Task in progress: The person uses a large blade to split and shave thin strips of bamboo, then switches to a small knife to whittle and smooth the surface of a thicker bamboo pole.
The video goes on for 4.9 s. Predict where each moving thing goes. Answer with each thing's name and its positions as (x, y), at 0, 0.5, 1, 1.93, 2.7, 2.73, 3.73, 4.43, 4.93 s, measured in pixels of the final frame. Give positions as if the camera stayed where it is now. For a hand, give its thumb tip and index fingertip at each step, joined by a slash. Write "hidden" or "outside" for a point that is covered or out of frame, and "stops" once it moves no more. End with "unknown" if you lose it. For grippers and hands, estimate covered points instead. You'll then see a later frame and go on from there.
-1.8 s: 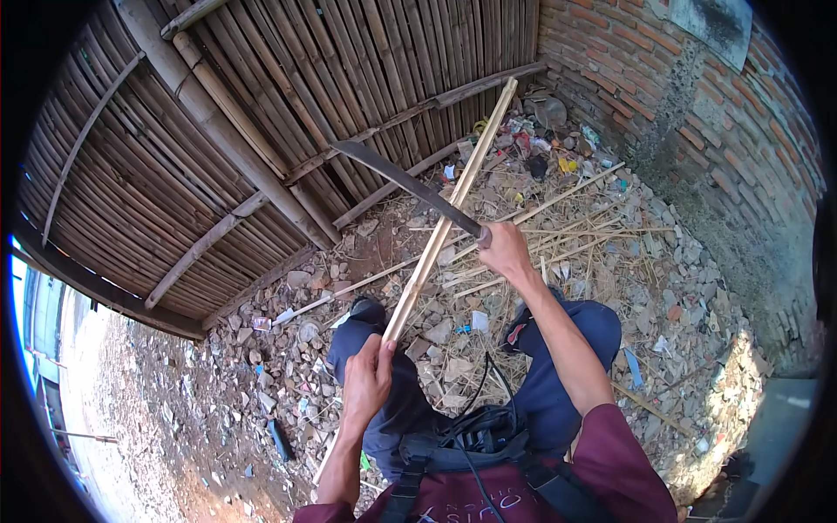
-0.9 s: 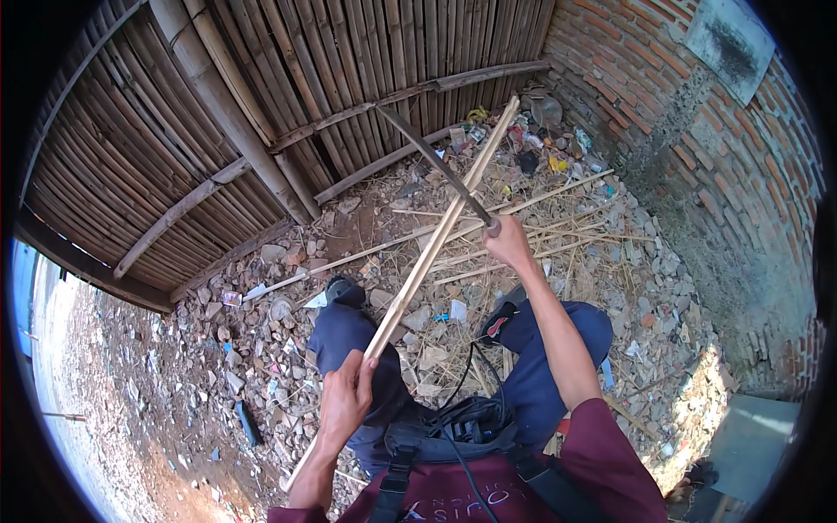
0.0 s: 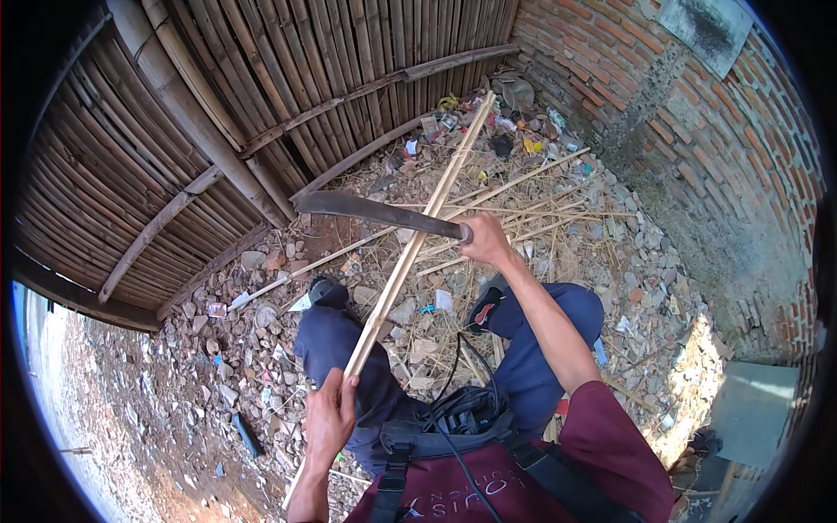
large machete: (387, 214) (412, 171) (463, 138) (484, 110) (412, 167) (411, 167) (408, 193) (383, 204) (389, 188)
wide split bamboo strip: (392, 286) (391, 306) (385, 320) (433, 236) (427, 263) (426, 263) (412, 291) (400, 295) (391, 302)
left hand: (351, 376)/(343, 395) (346, 392)/(338, 410) (338, 411)/(330, 430) (438, 256)/(430, 253) (424, 285)/(414, 307) (423, 285)/(413, 306) (405, 315)/(397, 332) (393, 324)/(386, 337) (384, 328)/(378, 344)
right hand: (465, 233)/(459, 227) (472, 225)/(468, 218) (484, 213)/(474, 199) (467, 192)/(467, 198) (495, 217)/(496, 214) (493, 217)/(494, 214) (489, 214)/(489, 207) (474, 224)/(474, 217) (475, 224)/(471, 202)

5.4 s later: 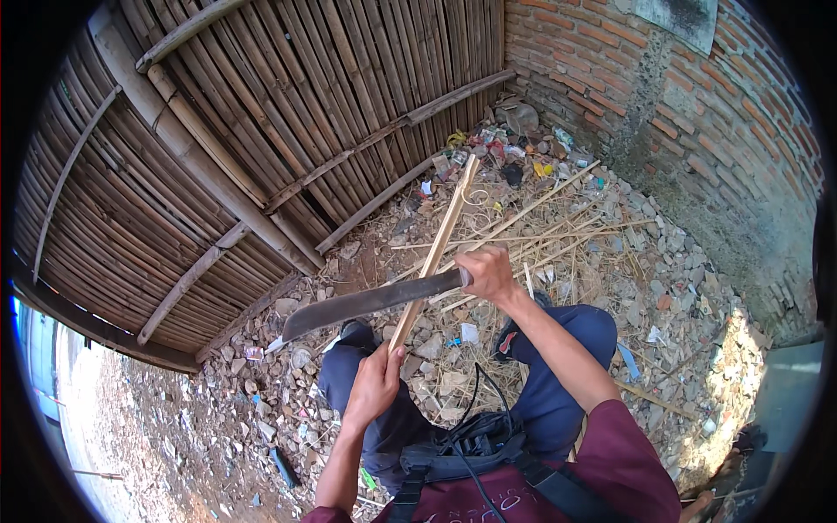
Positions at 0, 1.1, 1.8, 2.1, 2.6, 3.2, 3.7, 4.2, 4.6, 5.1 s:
large machete: (379, 298) (518, 130) (439, 217) (414, 276) (484, 180) (435, 244) (459, 199) (456, 208) (462, 201) (419, 268)
wide split bamboo strip: (403, 327) (379, 332) (414, 340) (422, 347) (412, 364) (407, 347) (418, 350) stops
left hand: (398, 350)/(396, 362) (367, 372)/(368, 391) (399, 379)/(394, 401) (409, 382)/(404, 402) (396, 411)/(393, 428) (391, 393)/(391, 410) (402, 393)/(399, 402) (405, 387)/(401, 396) (406, 392)/(402, 399) (399, 394)/(392, 399)
right hand: (466, 266)/(467, 260) (524, 217)/(533, 223) (510, 263)/(512, 261) (499, 278)/(500, 274) (524, 253)/(528, 251) (524, 282)/(525, 274) (519, 266)/(518, 257) (524, 265)/(523, 260) (524, 269)/(524, 266) (513, 294)/(509, 288)

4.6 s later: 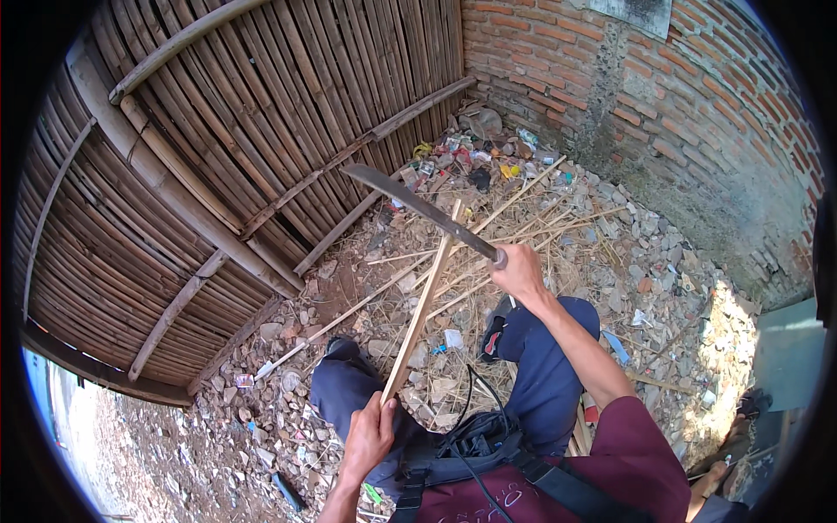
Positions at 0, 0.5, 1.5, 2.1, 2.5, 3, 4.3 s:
large machete: (426, 211) (391, 280) (448, 206) (469, 203) (424, 209) (392, 274) (410, 250)
wide split bamboo strip: (402, 360) (401, 355) (400, 373) (365, 336) (399, 335) (404, 340) (412, 352)
left hand: (392, 400)/(390, 408) (386, 404)/(380, 408) (387, 408)/(380, 410) (364, 380)/(358, 387) (386, 381)/(384, 385) (383, 390)/(382, 400) (396, 398)/(388, 407)
right hand: (494, 269)/(494, 266) (485, 294)/(480, 289) (519, 260)/(517, 255) (524, 265)/(524, 261) (505, 264)/(507, 257) (496, 287)/(493, 276) (496, 277)/(496, 274)

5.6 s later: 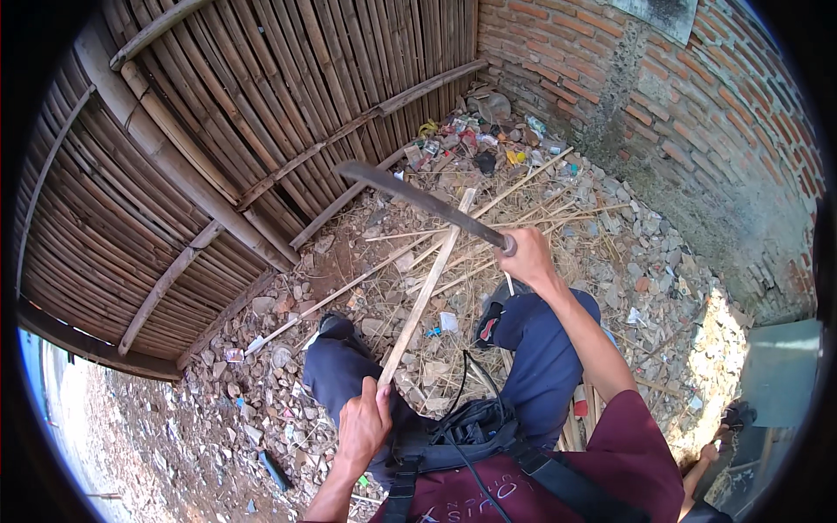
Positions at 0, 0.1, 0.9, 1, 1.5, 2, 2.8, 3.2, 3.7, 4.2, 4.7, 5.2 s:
large machete: (428, 203) (477, 164) (384, 274) (382, 277) (403, 250) (435, 197) (380, 296) (388, 277) (384, 304) (579, 219) (585, 332) (588, 333)
wide split bamboo strip: (402, 344) (409, 354) (393, 332) (393, 333) (400, 343) (402, 349) (409, 341) (408, 342) (411, 342) (295, 340) (261, 360) (262, 376)
left hand: (384, 388)/(377, 395) (379, 395)/(375, 403) (371, 381)/(393, 407) (373, 383)/(391, 406) (384, 386)/(385, 408) (388, 385)/(387, 405) (382, 384)/(387, 417) (378, 386)/(381, 419) (384, 385)/(386, 416) (290, 372)/(303, 396) (263, 370)/(271, 395) (265, 375)/(272, 400)
right hand: (504, 249)/(502, 245) (527, 230)/(526, 227) (493, 285)/(492, 271) (489, 290)/(488, 276) (494, 276)/(491, 266) (500, 260)/(499, 257) (487, 295)/(485, 287) (486, 283)/(486, 278) (487, 289)/(487, 283) (595, 256)/(603, 257) (594, 358)/(603, 358) (578, 356)/(580, 352)

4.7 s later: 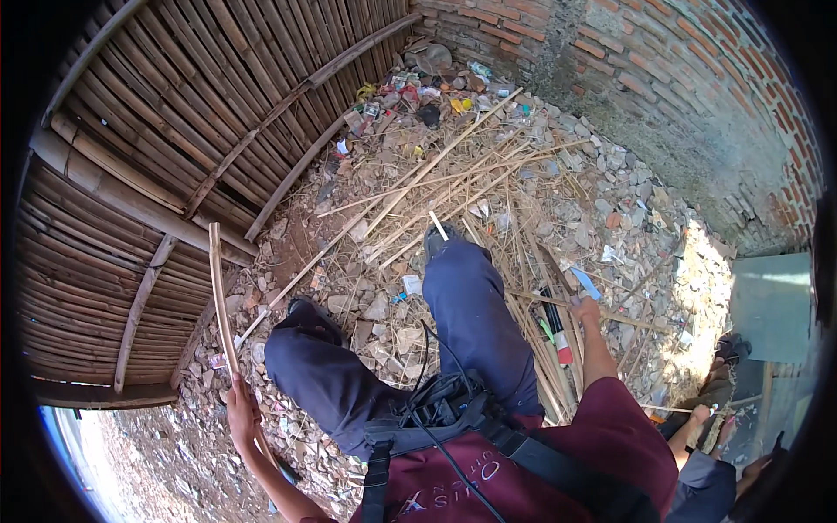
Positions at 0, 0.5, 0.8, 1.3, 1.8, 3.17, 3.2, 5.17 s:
wide split bamboo strip: (232, 363) (238, 380) (246, 393) (279, 429) (318, 437) (309, 303) stops
left hand: (232, 374)/(246, 397) (239, 378)/(252, 401) (246, 387)/(259, 407) (280, 409)/(292, 418) (313, 426)/(329, 433) (314, 355)/(300, 351) (324, 368)/(314, 367) (387, 405)/(387, 409)
right hand: (571, 303)/(581, 302) (553, 303)/(555, 298) (522, 323)/(519, 318) (540, 331)/(545, 322) (552, 332)/(557, 329) (538, 362)/(539, 368) (536, 364)/(537, 371) (471, 338)/(468, 345)

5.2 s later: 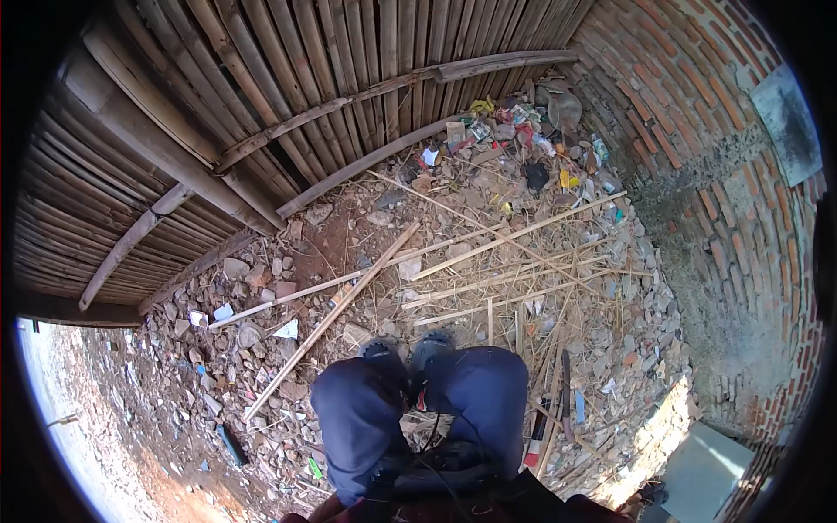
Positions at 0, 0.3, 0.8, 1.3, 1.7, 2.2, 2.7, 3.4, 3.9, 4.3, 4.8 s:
wide split bamboo strip: (335, 312) (335, 312) (335, 312) (335, 312) (335, 312) (320, 319) (312, 334) (386, 359) (454, 342) (444, 293) (434, 305)
small green-handled knife: hidden hidden hidden hidden hidden (526, 384) (548, 384) (647, 337) (586, 255) (542, 220) (543, 220)
left hand: (370, 452)/(366, 451) (373, 446)/(368, 443) (378, 441)/(372, 436) (372, 432)/(366, 428) (356, 394)/(349, 387) (313, 346)/(297, 324) (313, 337)/(307, 332) (353, 409)/(365, 401) (411, 401)/(413, 398) (410, 380)/(404, 385) (432, 347)/(428, 338)
right hand: (468, 418)/(462, 422) (480, 412)/(474, 415) (492, 423)/(487, 425) (476, 389)/(470, 390) (490, 400)/(483, 400) (519, 389)/(517, 391) (540, 388)/(539, 390) (628, 345)/(618, 328) (562, 269)/(550, 230) (516, 235)/(508, 214) (505, 238)/(505, 224)

